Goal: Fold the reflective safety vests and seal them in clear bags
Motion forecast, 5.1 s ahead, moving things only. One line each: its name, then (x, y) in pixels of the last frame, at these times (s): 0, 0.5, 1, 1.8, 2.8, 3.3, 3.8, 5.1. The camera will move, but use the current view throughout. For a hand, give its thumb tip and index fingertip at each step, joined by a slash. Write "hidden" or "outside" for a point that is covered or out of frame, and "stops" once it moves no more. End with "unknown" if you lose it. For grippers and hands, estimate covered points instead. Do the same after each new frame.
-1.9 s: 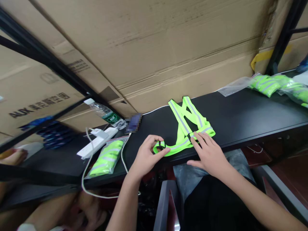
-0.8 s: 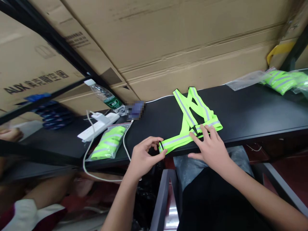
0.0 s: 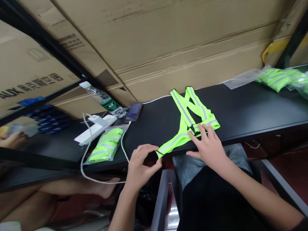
left hand: (158, 156)/(159, 150) (167, 151)/(162, 145) (165, 158)/(158, 151) (171, 134)/(165, 126) (170, 149)/(163, 134) (173, 150)/(168, 135) (173, 148)/(165, 133) (168, 148)/(165, 140)
right hand: (187, 151)/(190, 132) (186, 151)/(190, 132) (186, 152)/(190, 133) (185, 152)/(190, 133) (181, 139)/(178, 134) (176, 141)/(176, 142) (169, 149)/(164, 141) (169, 151)/(169, 145)

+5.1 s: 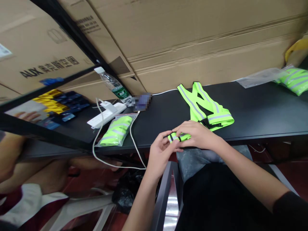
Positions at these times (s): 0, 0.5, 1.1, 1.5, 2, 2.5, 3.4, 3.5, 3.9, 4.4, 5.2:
left hand: (177, 140)/(173, 132) (180, 145)/(175, 131) (176, 144)/(173, 137) (180, 142)/(180, 136) (177, 143)/(176, 136) (168, 147)/(165, 134) (175, 140)/(172, 133) (171, 137)/(169, 130) (169, 137)/(173, 131) (168, 138)/(170, 132) (170, 138)/(173, 135)
right hand: (177, 144)/(177, 138) (183, 143)/(182, 138) (182, 150)/(182, 140) (181, 153)/(181, 138) (180, 148)/(182, 137) (177, 143)/(171, 129) (178, 132)/(171, 125) (179, 132)/(172, 125) (174, 134)/(170, 129) (175, 139)/(174, 130) (172, 141)/(168, 132)

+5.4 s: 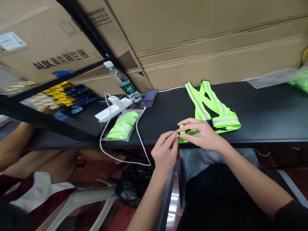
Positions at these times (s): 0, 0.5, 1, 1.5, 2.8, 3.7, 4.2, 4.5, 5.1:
left hand: (175, 136)/(179, 133) (177, 137)/(180, 134) (181, 143)/(183, 132) (188, 143)/(186, 138) (185, 144)/(182, 134) (177, 147)/(175, 138) (167, 143)/(171, 137) (178, 145)/(172, 129) (185, 112)/(181, 111)
right hand: (181, 136)/(176, 133) (182, 137)/(180, 124) (181, 139)/(175, 123) (191, 141)/(183, 132) (193, 137)/(190, 141) (200, 141)/(195, 138) (214, 135)/(213, 126) (201, 149)/(201, 123) (195, 151)/(201, 128)

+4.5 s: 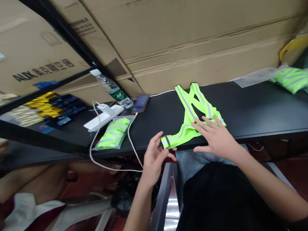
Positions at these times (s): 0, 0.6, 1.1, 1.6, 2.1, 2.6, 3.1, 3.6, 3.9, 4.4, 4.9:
neon green reflective vest: (194, 116) (198, 115) (193, 118) (197, 109) (192, 109) (189, 109) (189, 120) (203, 117) (202, 117) (203, 122) (204, 121)
left hand: (169, 147)/(163, 132) (172, 115)/(170, 114) (167, 127)/(155, 126) (205, 117)/(208, 109) (208, 126)/(211, 126) (190, 126)/(191, 127) (190, 146)/(195, 136) (193, 127)/(196, 125) (193, 127)/(194, 122) (206, 145)/(201, 130) (204, 143)/(203, 136)
right hand: (194, 149)/(192, 124) (188, 152)/(193, 129) (188, 147)/(191, 130) (183, 152)/(189, 132) (200, 151)/(193, 148) (200, 137)/(197, 128) (207, 144)/(205, 135) (212, 126)/(213, 127) (209, 124)/(208, 121) (221, 141)/(215, 131) (222, 139)/(214, 133)

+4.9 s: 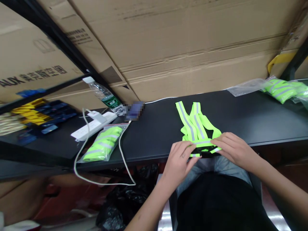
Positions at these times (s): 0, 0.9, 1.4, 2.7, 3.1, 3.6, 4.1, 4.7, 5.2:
neon green reflective vest: (198, 132) (199, 123) (201, 133) (198, 127) (197, 125) (196, 128) (196, 123) (192, 122) (201, 121)
left hand: (198, 155)/(198, 147) (197, 132)/(195, 132) (203, 154)/(203, 145) (195, 123)/(196, 125) (192, 130)/(196, 127) (200, 143)/(195, 129) (188, 122)/(192, 122) (183, 115)/(187, 118) (194, 117)/(195, 105)
right hand: (217, 149)/(209, 144) (206, 144)/(203, 134) (209, 152)/(212, 141) (200, 126)/(202, 128) (206, 127)/(200, 127) (205, 145)/(199, 130) (199, 120)/(201, 125) (193, 119)/(186, 120) (203, 132)/(195, 122)

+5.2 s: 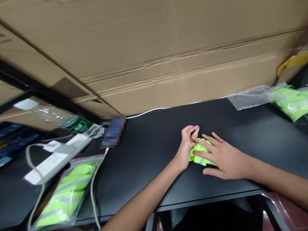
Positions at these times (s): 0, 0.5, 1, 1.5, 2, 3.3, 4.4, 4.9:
neon green reflective vest: (201, 152) (212, 152) (215, 150) (250, 141) (238, 125) (209, 132) (208, 138) (206, 130)
clear zip bag: (250, 98) (250, 98) (250, 98) (247, 103) (201, 128) (183, 140) (183, 144) (176, 139)
left hand: (192, 144)/(192, 128) (209, 139)/(204, 124) (206, 126)/(209, 119) (241, 113)/(240, 109) (214, 143)/(195, 120) (208, 146)/(197, 114) (207, 148)/(200, 115) (202, 143)/(192, 112)
right hand: (204, 169)/(193, 154) (206, 158)/(204, 138) (208, 157)/(205, 142) (249, 148)/(247, 134) (236, 130)/(232, 118) (211, 136)/(205, 124) (205, 146)/(200, 135) (208, 131)/(200, 131)

